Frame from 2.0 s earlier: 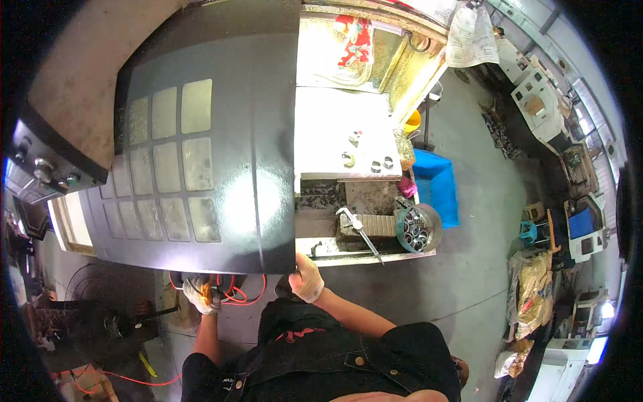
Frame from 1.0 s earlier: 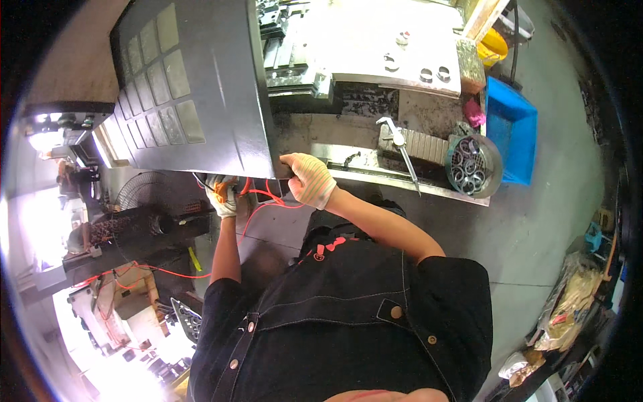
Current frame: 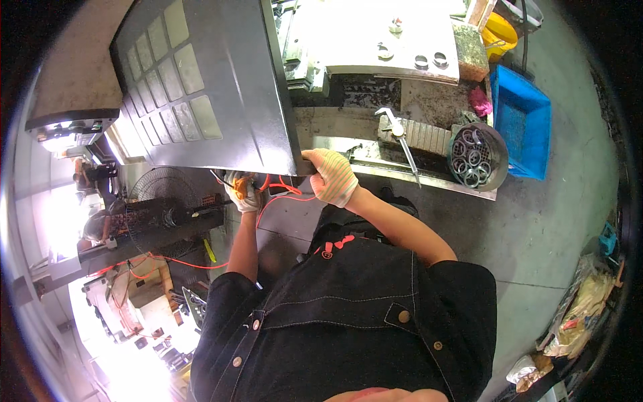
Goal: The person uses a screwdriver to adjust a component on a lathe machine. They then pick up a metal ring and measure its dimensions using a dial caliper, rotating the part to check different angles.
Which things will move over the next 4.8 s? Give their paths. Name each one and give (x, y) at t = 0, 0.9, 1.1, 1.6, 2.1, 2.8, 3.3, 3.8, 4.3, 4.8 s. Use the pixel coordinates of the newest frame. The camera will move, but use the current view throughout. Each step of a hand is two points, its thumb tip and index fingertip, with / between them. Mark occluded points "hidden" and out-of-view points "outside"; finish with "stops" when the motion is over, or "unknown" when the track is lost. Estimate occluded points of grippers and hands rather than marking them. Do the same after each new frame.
gray sliding lathe door with grid window: (211, 85) (208, 90) (203, 88) (189, 91) (180, 96) (177, 99) (176, 97) (174, 95) (177, 95) (179, 94)
orange air blow gun with thin metal nozzle: (239, 186) (238, 184) (233, 182) (222, 181) (216, 181) (209, 200) (219, 196) (222, 183) stops
left hand: (250, 181)/(248, 174) (249, 178)/(247, 172) (243, 177)/(244, 169) (236, 177)/(235, 169) (227, 177)/(226, 169) (219, 191)/(210, 185) (227, 186)/(218, 185) (228, 174)/(221, 170) stops
right hand: (314, 173)/(302, 155) (312, 171)/(299, 153) (305, 169)/(291, 151) (282, 168)/(270, 153) (270, 166)/(257, 153) (259, 162)/(246, 150) stops

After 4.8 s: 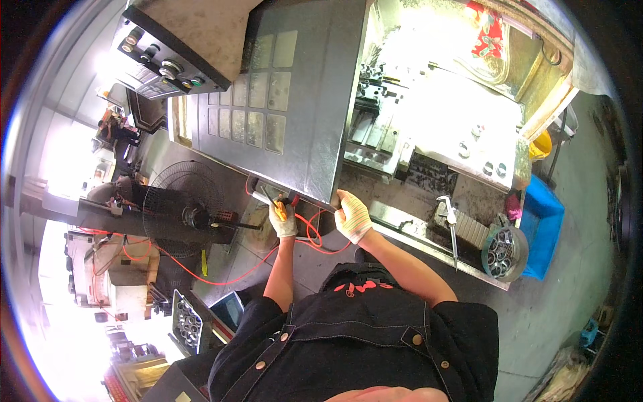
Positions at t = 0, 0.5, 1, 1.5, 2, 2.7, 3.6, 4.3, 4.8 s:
gray sliding lathe door with grid window: (287, 108) (284, 108) (274, 108) (261, 105) (263, 105) (262, 105) (275, 107) (268, 108) (247, 106)
orange air blow gun with thin metal nozzle: (280, 210) (278, 212) (274, 208) (270, 204) (271, 205) (270, 206) (277, 210) (259, 217) (325, 231)
left hand: (289, 205)/(281, 197) (286, 206)/(279, 198) (280, 201)/(274, 196) (274, 198)/(268, 192) (277, 199)/(268, 191) (275, 199)/(268, 193) (284, 203)/(272, 195) (274, 216)/(270, 202) (329, 231)/(332, 217)
right hand: (340, 208)/(333, 194) (338, 208)/(330, 193) (329, 205)/(321, 189) (323, 198)/(318, 194) (324, 202)/(315, 186) (322, 201)/(315, 186) (334, 209)/(328, 191) (326, 205)/(322, 186) (358, 156)/(361, 143)

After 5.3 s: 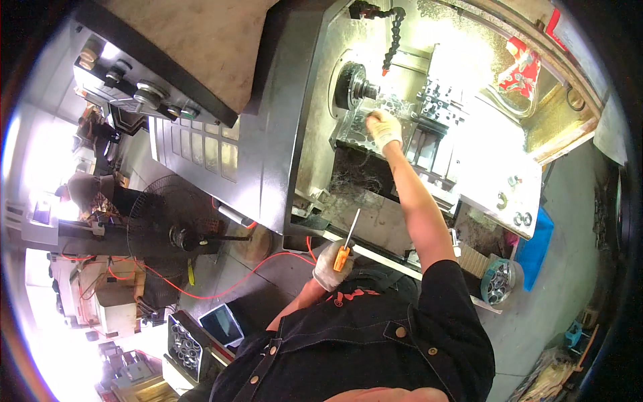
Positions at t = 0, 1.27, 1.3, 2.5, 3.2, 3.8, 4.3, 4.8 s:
orange air blow gun with thin metal nozzle: (342, 257) (359, 230) (356, 228) (363, 160) (371, 139) (364, 202) (328, 280) (237, 219)
machined metal ring: (373, 91) (373, 91) (373, 91) (377, 91) (388, 105) (390, 151) (377, 238) (382, 262)
left hand: (350, 260)/(350, 245) (361, 245)/(357, 233) (361, 241)/(358, 229) (369, 175)/(364, 170) (372, 157)/(367, 156) (366, 218)/(361, 208) (337, 279)/(340, 267) (247, 211)/(237, 202)
right hand: (370, 120)/(369, 118) (381, 117)/(385, 118) (381, 118)/(383, 120) (382, 87)/(386, 86) (389, 94)/(383, 98) (400, 134)/(393, 137) (398, 209)/(394, 214) (401, 241)/(393, 242)

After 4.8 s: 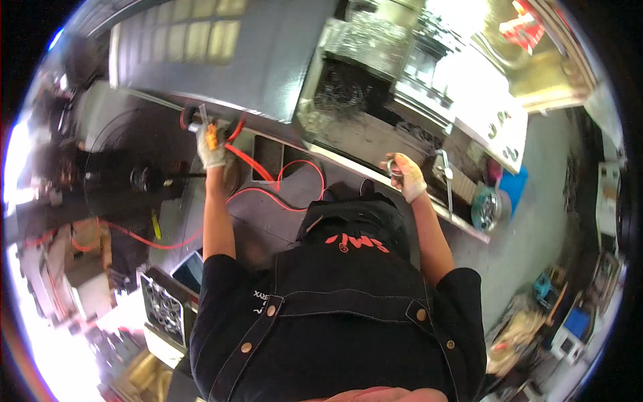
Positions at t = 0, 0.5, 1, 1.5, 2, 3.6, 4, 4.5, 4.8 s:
machined metal ring: (392, 169) (421, 183) (447, 189) (452, 197) (490, 185) (506, 162) (497, 168) (498, 175) (497, 175)
steel dial caliper: (448, 173) (448, 173) (448, 173) (440, 173) (471, 185) (473, 154) (473, 153) (469, 162) (469, 162)
left hand: (221, 131)/(209, 122) (269, 166)/(267, 159) (418, 180)/(415, 176) (420, 201)/(415, 177) (444, 180)/(444, 156) (447, 145)/(450, 131) (453, 160)/(452, 138) (457, 174)/(451, 146) (454, 172)/(448, 148)
right hand: (399, 155)/(389, 157) (415, 184)/(409, 177) (423, 196)/(420, 180) (438, 192)/(441, 188) (473, 207)/(471, 203) (476, 170)/(488, 158) (478, 170)/(489, 162) (482, 178)/(489, 166) (477, 178)/(486, 168)

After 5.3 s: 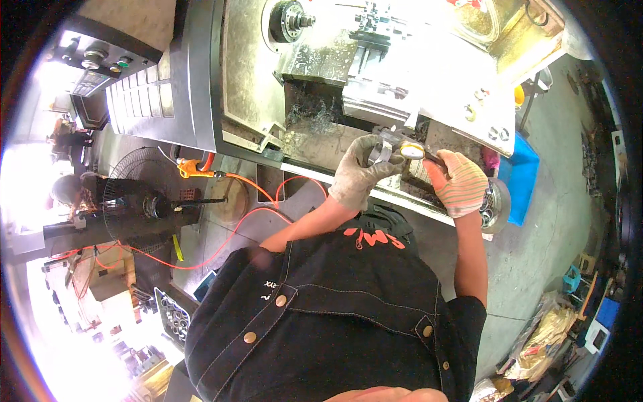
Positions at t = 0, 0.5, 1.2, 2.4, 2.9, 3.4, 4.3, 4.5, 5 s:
steel dial caliper: (412, 151) (419, 147) (420, 141) (420, 142) (424, 144) (424, 145) (415, 144) stops
right hand: (429, 164)/(442, 154) (429, 164)/(443, 148) (432, 160)/(446, 143) (430, 159)/(447, 143) (433, 161)/(449, 145) (435, 162)/(451, 145) (428, 162)/(441, 141) (426, 161)/(437, 137) (425, 162)/(434, 140)

